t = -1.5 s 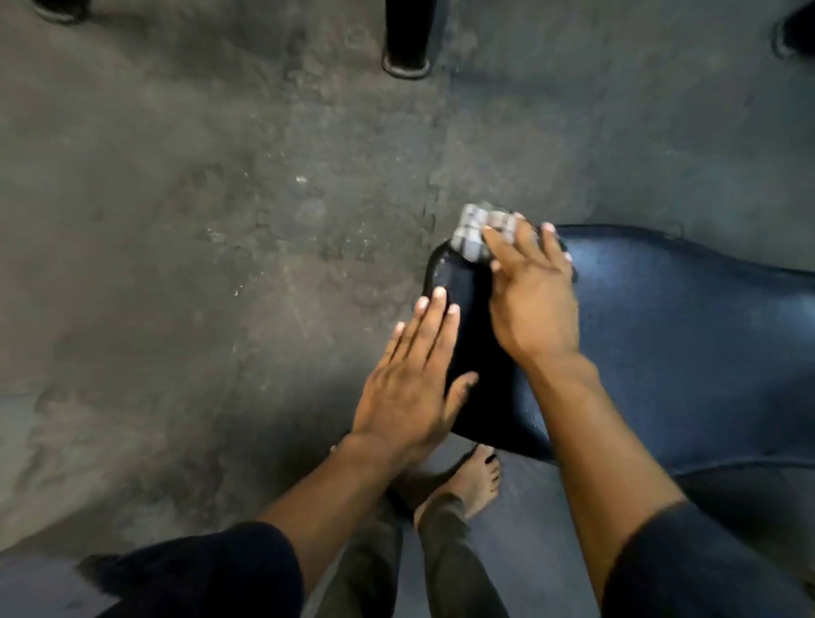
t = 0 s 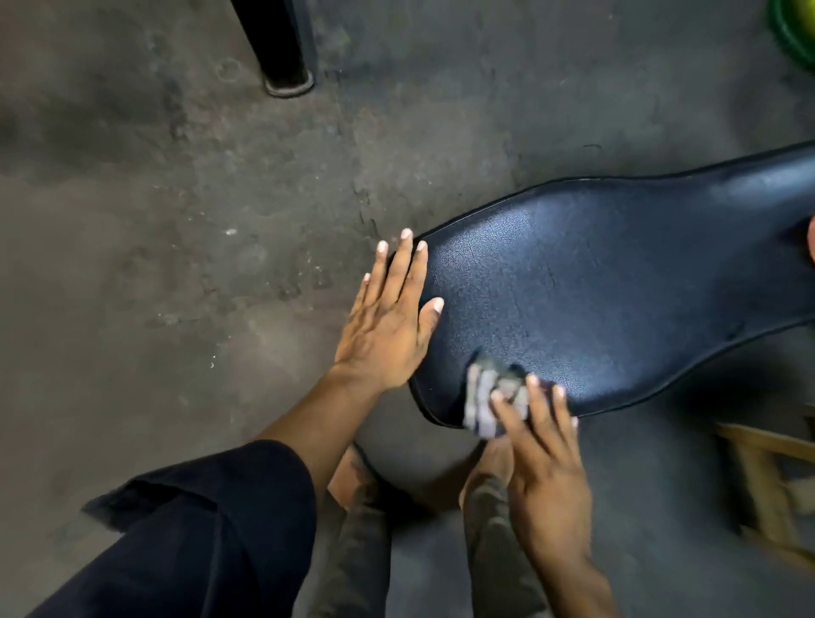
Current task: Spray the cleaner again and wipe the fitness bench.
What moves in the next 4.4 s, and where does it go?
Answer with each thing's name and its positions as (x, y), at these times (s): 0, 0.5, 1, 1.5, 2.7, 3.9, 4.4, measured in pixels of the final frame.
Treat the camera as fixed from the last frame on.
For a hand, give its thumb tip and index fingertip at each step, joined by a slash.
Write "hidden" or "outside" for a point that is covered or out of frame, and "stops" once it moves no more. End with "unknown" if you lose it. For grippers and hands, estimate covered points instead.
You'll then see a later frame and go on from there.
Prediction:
grey checkered rag: (497, 396) (467, 370) (464, 335) (427, 286) (483, 401) outside outside
left hand: (434, 302)/(416, 246) (420, 333)/(399, 276) (420, 340)/(396, 288) (468, 367)/(422, 326) (456, 441)/(436, 378) outside/(701, 503) outside
right hand: (527, 465)/(505, 397) (509, 428)/(467, 367) (505, 384)/(463, 336) (466, 323)/(421, 274) (511, 443)/(460, 404) outside outside

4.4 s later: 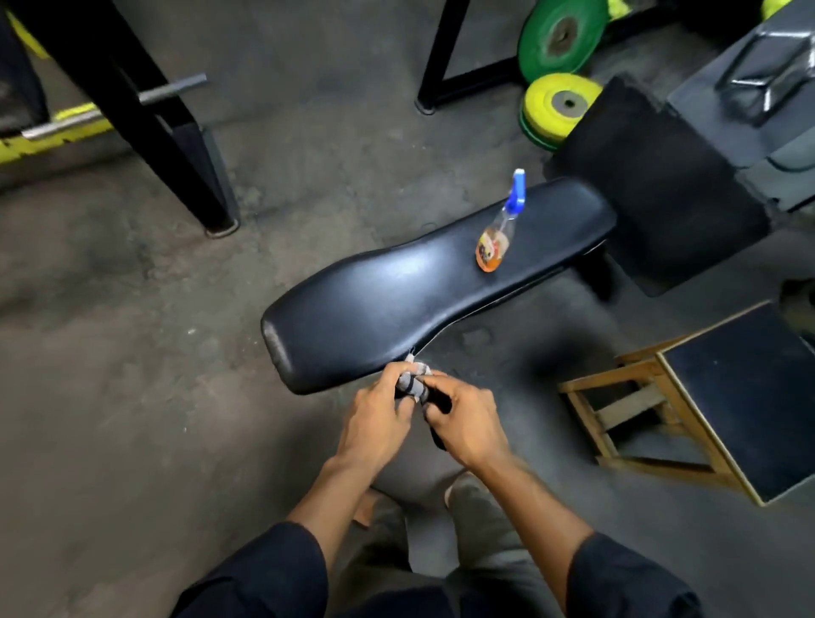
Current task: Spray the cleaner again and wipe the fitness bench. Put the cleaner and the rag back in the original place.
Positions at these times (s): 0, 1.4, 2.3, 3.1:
grey checkered rag: (419, 389) (565, 262) (741, 335) (778, 424)
spray bottle with blue nozzle: (500, 229) (479, 248) (657, 307) (711, 359)
left hand: (407, 402)/(417, 367) (532, 229)/(494, 225) (737, 296)/(738, 292) outside/(803, 370)
right hand: (434, 413)/(408, 381) (578, 280)/(569, 271) (744, 358)/(738, 347) (756, 440)/(764, 415)

